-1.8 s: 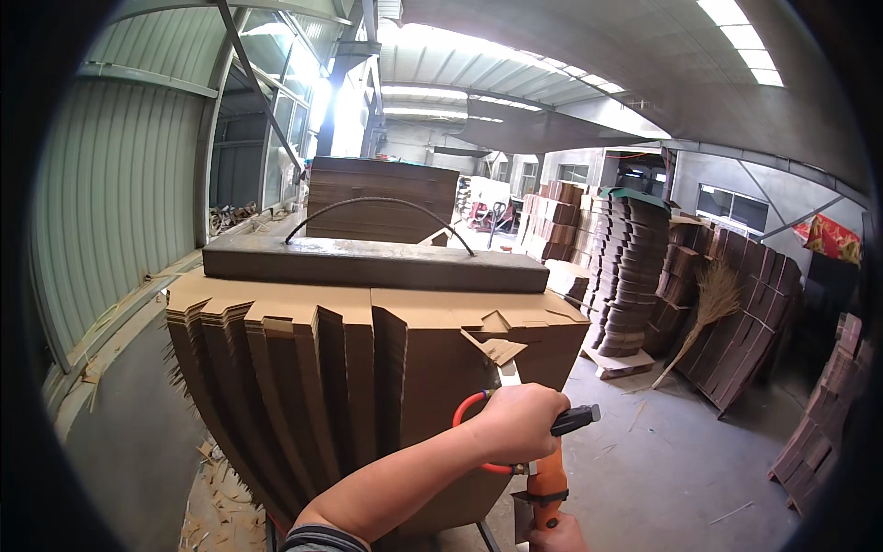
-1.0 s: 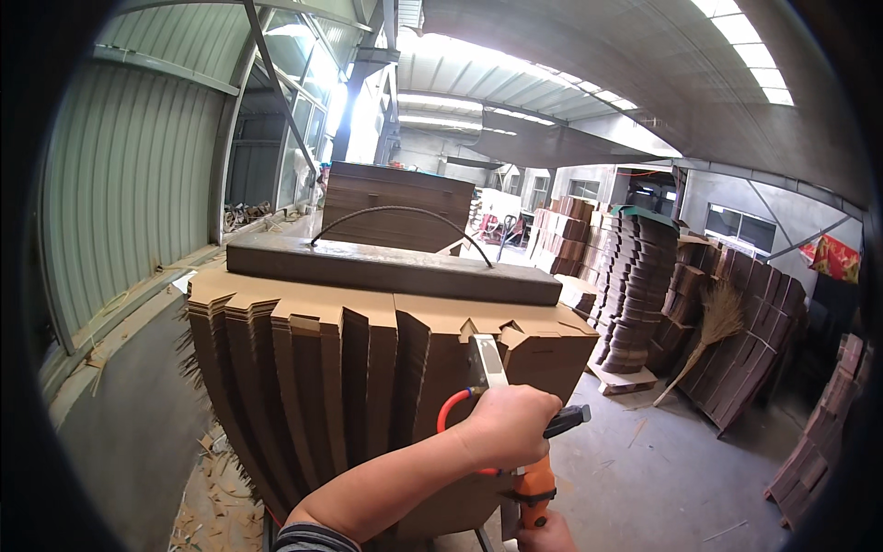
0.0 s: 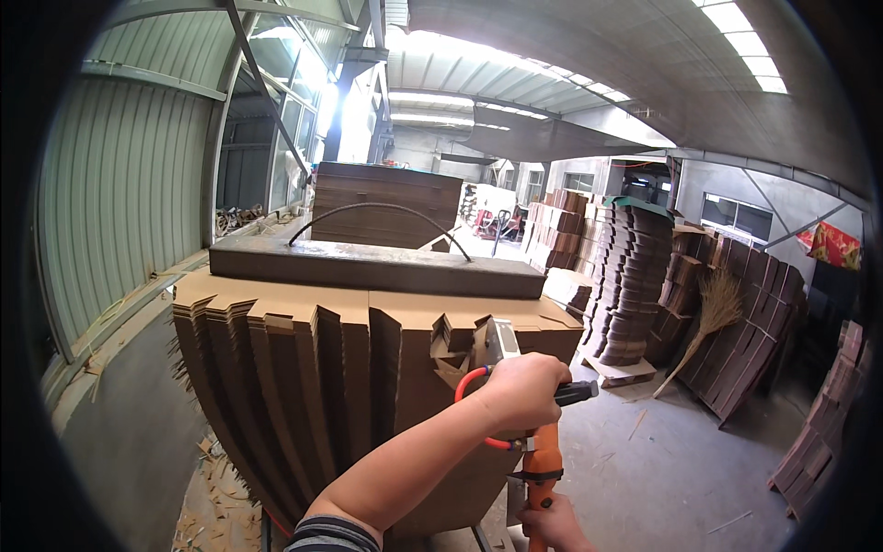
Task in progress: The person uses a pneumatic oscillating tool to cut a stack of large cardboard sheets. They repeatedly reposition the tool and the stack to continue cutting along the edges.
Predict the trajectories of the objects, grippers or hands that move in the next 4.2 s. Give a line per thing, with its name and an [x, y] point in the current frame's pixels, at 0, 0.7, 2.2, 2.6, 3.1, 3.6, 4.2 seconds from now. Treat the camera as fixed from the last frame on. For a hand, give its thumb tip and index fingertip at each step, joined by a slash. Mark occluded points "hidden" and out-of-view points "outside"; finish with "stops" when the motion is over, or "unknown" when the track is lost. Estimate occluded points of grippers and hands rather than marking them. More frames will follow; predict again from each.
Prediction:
orange pneumatic cutting tool: [542, 442] [528, 452] [490, 472] [487, 485] [480, 495] [473, 511] [466, 529]
left hand: [550, 412]/[562, 391] [532, 424]/[541, 404] [481, 446]/[499, 418] [476, 461]/[484, 442] [464, 479]/[466, 464] [460, 495]/[458, 482] [448, 511]/[449, 501]
right hand: [529, 514]/[528, 512] [513, 525]/[512, 522] [476, 529]/[479, 526] [474, 547]/[480, 544] outside outside outside

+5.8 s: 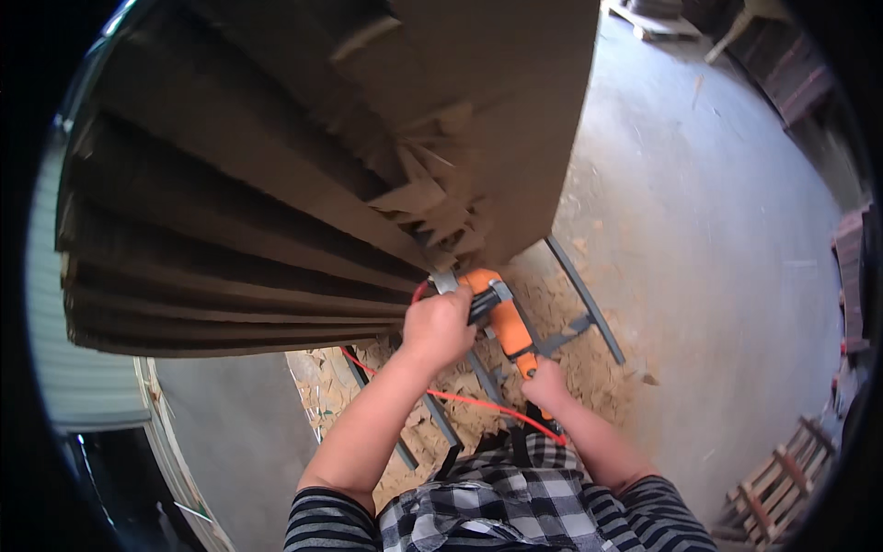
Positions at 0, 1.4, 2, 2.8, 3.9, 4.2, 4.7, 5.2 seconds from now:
orange pneumatic cutting tool: [502, 315] [507, 323] [504, 331] [507, 314] [508, 314] [508, 315] [504, 330] [528, 355]
left hand: [467, 323]/[462, 308] [479, 325]/[474, 311] [480, 331]/[475, 322] [480, 315]/[476, 305] [482, 305]/[478, 294] [484, 304]/[482, 290] [478, 318]/[478, 307] [502, 347]/[502, 336]
right hand: [522, 379]/[531, 367] [523, 375]/[527, 367] [523, 380]/[528, 373] [529, 362]/[531, 355] [528, 360]/[530, 355] [525, 362]/[528, 359] [521, 378]/[525, 379] [544, 407]/[551, 400]

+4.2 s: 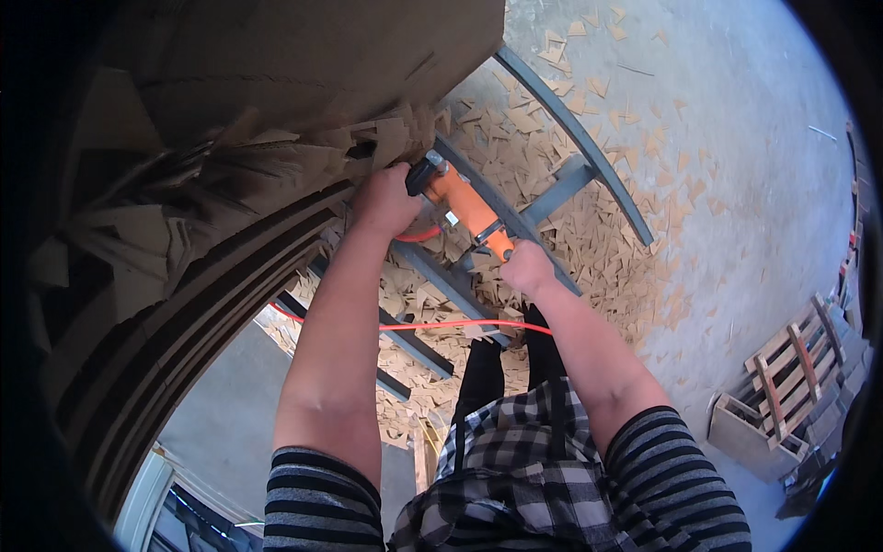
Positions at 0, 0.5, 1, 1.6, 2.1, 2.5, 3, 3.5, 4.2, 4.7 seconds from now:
orange pneumatic cutting tool: [464, 201] [463, 224] [512, 281] [559, 387] hidden hidden hidden outside [542, 393] [499, 256]
left hand: [415, 200]/[407, 175] [416, 218]/[413, 197] [461, 301]/[456, 275] outside unknown
right hand: [509, 268]/[512, 258] [508, 295]/[514, 291] [551, 341]/[558, 325] [589, 411]/[596, 397] outside outside [620, 489]/[629, 489] [591, 398]/[602, 384] [550, 386]/[575, 366] [535, 337]/[548, 329]

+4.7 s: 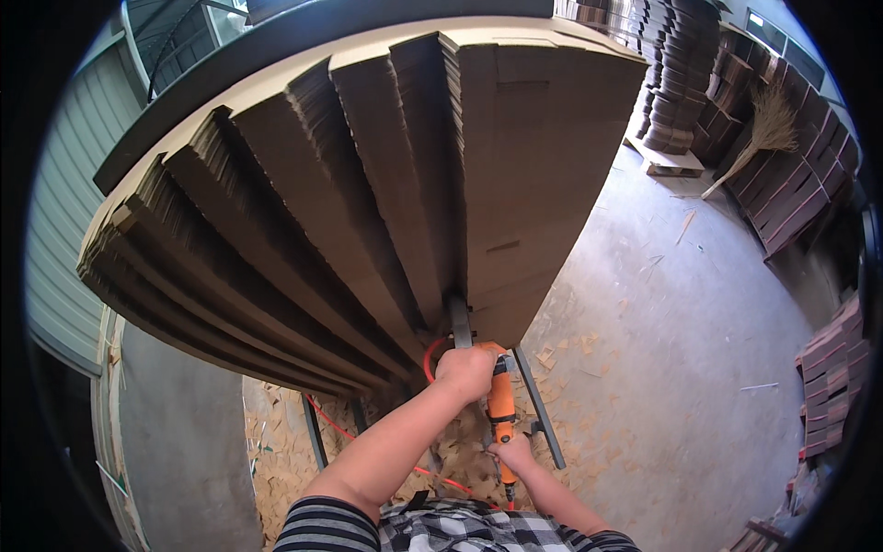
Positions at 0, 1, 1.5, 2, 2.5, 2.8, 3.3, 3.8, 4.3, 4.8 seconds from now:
orange pneumatic cutting tool: [498, 389] [493, 404] [491, 407] [484, 406] [482, 413] [472, 419] [466, 426] [468, 412] [467, 426] [491, 474]
left hand: [483, 385]/[487, 366] [485, 394]/[482, 383] [478, 391]/[478, 383] [472, 392]/[476, 380] [473, 396]/[476, 385] [469, 403]/[461, 392] [453, 410]/[455, 402] [461, 400]/[456, 388] [449, 410]/[451, 402] [477, 476]/[478, 461]
right hand: [490, 447]/[495, 447] [489, 452]/[494, 449] [490, 451]/[495, 450] [490, 450]/[492, 449] [482, 459]/[484, 459] [479, 462]/[481, 461] [475, 471]/[477, 472] [476, 455]/[479, 455] [474, 467]/[478, 469] [507, 529]/[513, 530]

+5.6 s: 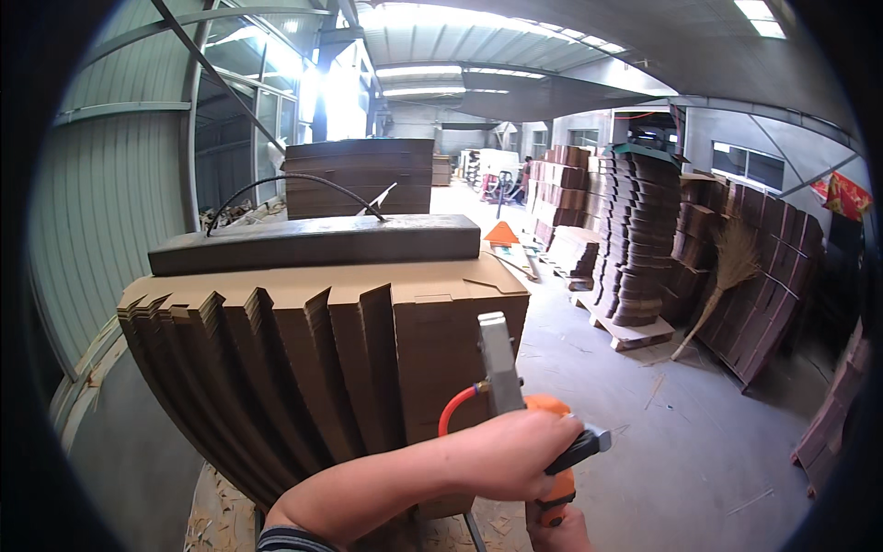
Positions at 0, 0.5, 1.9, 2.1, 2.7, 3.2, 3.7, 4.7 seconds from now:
orange pneumatic cutting tool: [549, 455] [554, 429] [529, 448] [527, 454] [515, 481] [509, 500] [500, 514] [491, 520]
left hand: [544, 475]/[565, 446] [565, 419]/[571, 391] [513, 428]/[511, 412] [506, 440]/[507, 425] [504, 471]/[503, 462] [494, 492]/[494, 479] [487, 506]/[486, 495] [479, 509]/[476, 498]
right hand: [531, 526]/[538, 527] [547, 506]/[548, 503] [521, 522]/[528, 518] [518, 526]/[524, 523] [512, 541]/[517, 540] outside outside outside

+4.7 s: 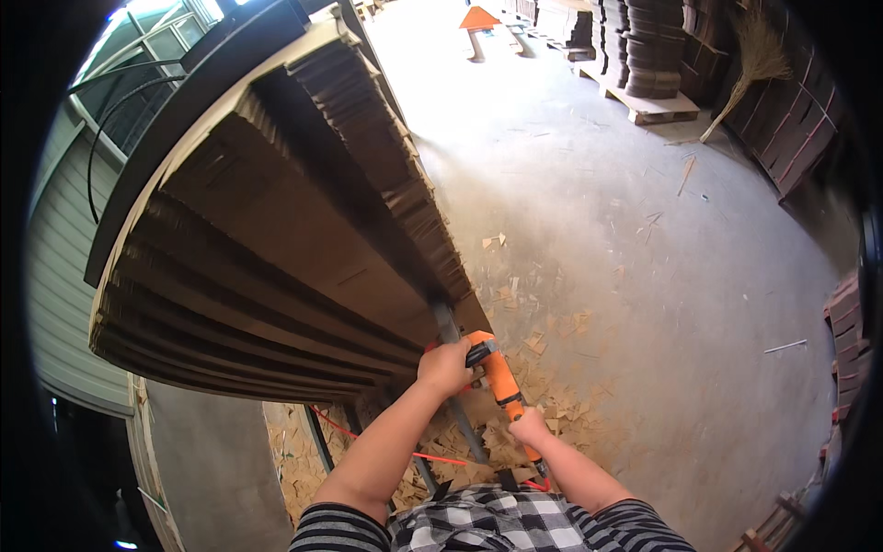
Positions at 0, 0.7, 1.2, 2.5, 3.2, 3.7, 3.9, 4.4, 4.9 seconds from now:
orange pneumatic cutting tool: [497, 373] [500, 371] [502, 374] [501, 379] [506, 423] [430, 344] [368, 322] [393, 352] [406, 347]
left hand: [469, 369]/[465, 354] [478, 369]/[474, 355] [478, 372]/[475, 360] [479, 370]/[478, 362] [485, 431]/[482, 418] [382, 496]/[370, 452] [278, 483]/[256, 431] [303, 455]/[294, 400] [316, 426]/[313, 374]
right hand: [512, 425]/[517, 423] [518, 422]/[521, 420] [518, 420]/[521, 417] [512, 419]/[516, 419] [516, 477]/[524, 472] [473, 421]/[482, 417] [439, 409]/[443, 406] [448, 413]/[454, 407] [449, 403]/[460, 393]

